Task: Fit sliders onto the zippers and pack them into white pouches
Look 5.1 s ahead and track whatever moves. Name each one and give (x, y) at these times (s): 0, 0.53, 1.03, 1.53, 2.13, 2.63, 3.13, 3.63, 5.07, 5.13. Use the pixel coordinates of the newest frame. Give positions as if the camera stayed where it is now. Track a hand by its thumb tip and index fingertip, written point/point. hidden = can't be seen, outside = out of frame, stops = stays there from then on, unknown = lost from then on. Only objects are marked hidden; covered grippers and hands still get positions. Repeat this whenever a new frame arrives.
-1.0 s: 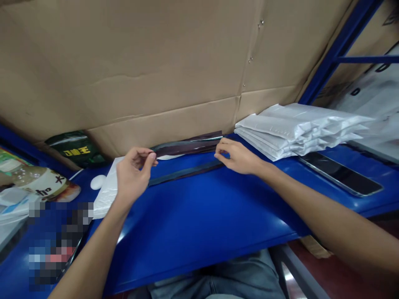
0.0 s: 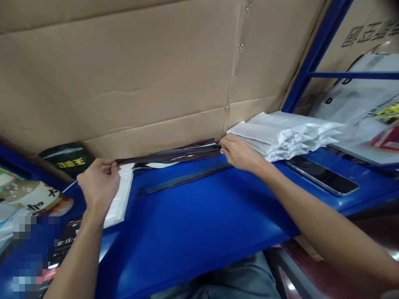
dark brown zipper: (170, 155) (146, 174) (151, 182) (187, 178) stops
dark brown zipper: hidden hidden hidden hidden hidden hidden (171, 156) (172, 170) (170, 167) (167, 170)
left hand: (119, 165)/(119, 165) (190, 193)/(186, 197) (177, 190)/(175, 202) (147, 193)/(135, 208) (137, 164)/(138, 165) (137, 165)/(136, 168) (140, 156)/(140, 157) (186, 189)/(189, 188) (176, 179)/(171, 183) (186, 184)/(180, 188)
right hand: (223, 150)/(223, 153) (194, 186)/(188, 183) (201, 177)/(194, 175) (234, 153)/(237, 148) (206, 173)/(208, 173) (207, 175)/(209, 175) (204, 179)/(204, 179) (189, 189)/(189, 188) (207, 171)/(204, 172) (203, 174)/(201, 174)

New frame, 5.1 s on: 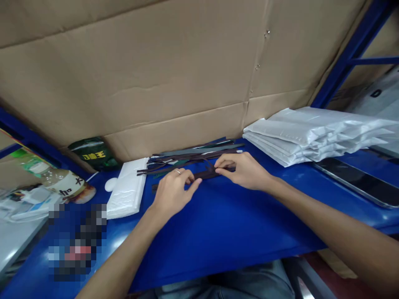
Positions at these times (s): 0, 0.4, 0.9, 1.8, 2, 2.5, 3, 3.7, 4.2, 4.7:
dark brown zipper: (182, 164) (181, 163) (207, 164) (203, 177) stops
dark green zipper: (177, 155) (177, 155) (177, 155) (184, 158) (196, 163) (201, 169) stops
left hand: (200, 180)/(193, 183) (198, 183)/(199, 187) (152, 176)/(147, 183) (163, 166)/(164, 165) (189, 174)/(189, 175) (201, 183)/(203, 184) (198, 181)/(199, 182) (179, 171)/(179, 171) stops
right hand: (218, 171)/(216, 170) (208, 182)/(208, 182) unknown

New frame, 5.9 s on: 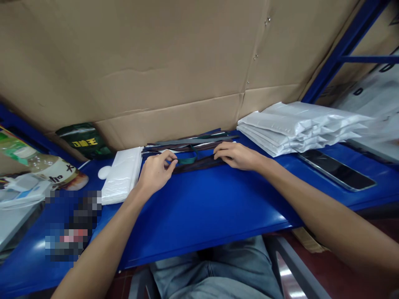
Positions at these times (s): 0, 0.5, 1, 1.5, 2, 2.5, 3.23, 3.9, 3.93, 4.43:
dark green zipper: (192, 158) (192, 159) (193, 159) (197, 159) (198, 157) (184, 148) (163, 159) (189, 156) (190, 153) (198, 163)
left hand: (176, 162)/(176, 161) (176, 162)/(177, 161) (177, 163)/(178, 161) (186, 164)/(185, 165) (196, 167)/(193, 166) unknown
right hand: (222, 156)/(214, 161) (216, 161)/(214, 165) (216, 161)/(216, 164) (206, 165)/(205, 166) (203, 165)/(204, 169) (235, 139)/(236, 143) (201, 171)/(202, 168) (225, 155)/(218, 153) (233, 150)/(226, 149) (251, 150)/(249, 148)

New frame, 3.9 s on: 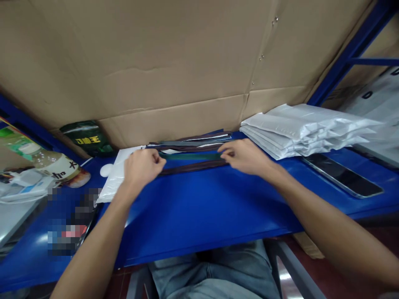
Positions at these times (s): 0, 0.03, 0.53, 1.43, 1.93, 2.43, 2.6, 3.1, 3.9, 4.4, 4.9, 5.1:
dark green zipper: (190, 156) (192, 153) (200, 164) (197, 165) (197, 165) (197, 165) (197, 165) (197, 165) (197, 165) (197, 165) (197, 165) hidden
white zipper: hidden hidden hidden hidden (164, 150) (193, 154) (190, 155) (189, 155) (174, 156) (165, 158) (198, 157) (199, 163)
left hand: (159, 161)/(156, 164) (153, 159)/(149, 161) (147, 173)/(141, 177) (146, 154)/(146, 151) (146, 148)/(146, 148) (190, 167)/(196, 165) (195, 171)/(202, 170) (197, 168)/(197, 171) (187, 165)/(180, 167) (194, 173)/(193, 177) (144, 172)/(140, 178) (151, 175)/(143, 182)
right hand: (227, 156)/(220, 154) (235, 152)/(228, 150) (253, 152)/(251, 150) (226, 152)/(231, 153) (226, 153)/(230, 153) (201, 167)/(198, 169) (201, 166)/(200, 171) (200, 169)/(203, 174) (210, 161)/(209, 162) (201, 171)/(199, 170) (256, 144)/(251, 140) (253, 151)/(251, 148)

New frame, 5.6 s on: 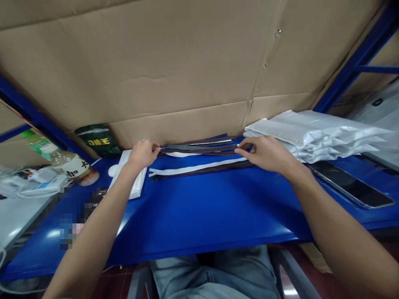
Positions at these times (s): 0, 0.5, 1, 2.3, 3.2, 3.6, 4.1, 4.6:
dark brown zipper: (201, 152) (202, 150) (203, 150) (188, 153) (206, 155) (205, 167) stops
left hand: (159, 150)/(160, 149) (163, 148)/(163, 148) (175, 147)/(176, 147) (189, 162)/(184, 165) (156, 164)/(151, 169) (159, 174)/(151, 182) (152, 161)/(148, 166) (155, 160)/(155, 158)
right hand: (238, 151)/(239, 150) (235, 152)/(237, 154) (218, 165)/(218, 165) (220, 160)/(222, 165) unknown

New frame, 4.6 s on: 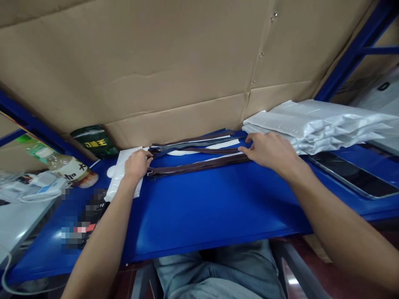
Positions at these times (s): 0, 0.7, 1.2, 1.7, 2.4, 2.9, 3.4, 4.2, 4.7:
navy blue zipper: (189, 149) (198, 153) (200, 151) (186, 148) (167, 160) (202, 156) (202, 163) (202, 167) (202, 167)
left hand: (152, 159)/(152, 157) (199, 167)/(201, 166) (190, 161)/(190, 160) (144, 149)/(139, 143) (191, 166)/(187, 165) (151, 167)/(145, 174) (151, 171)/(144, 179) (195, 172)/(201, 164) (199, 166)/(198, 161)
right hand: (240, 148)/(247, 143) (201, 169)/(199, 169) (208, 160)/(212, 166) (230, 151)/(230, 153) (213, 161)/(208, 159) (263, 142)/(258, 137) unknown

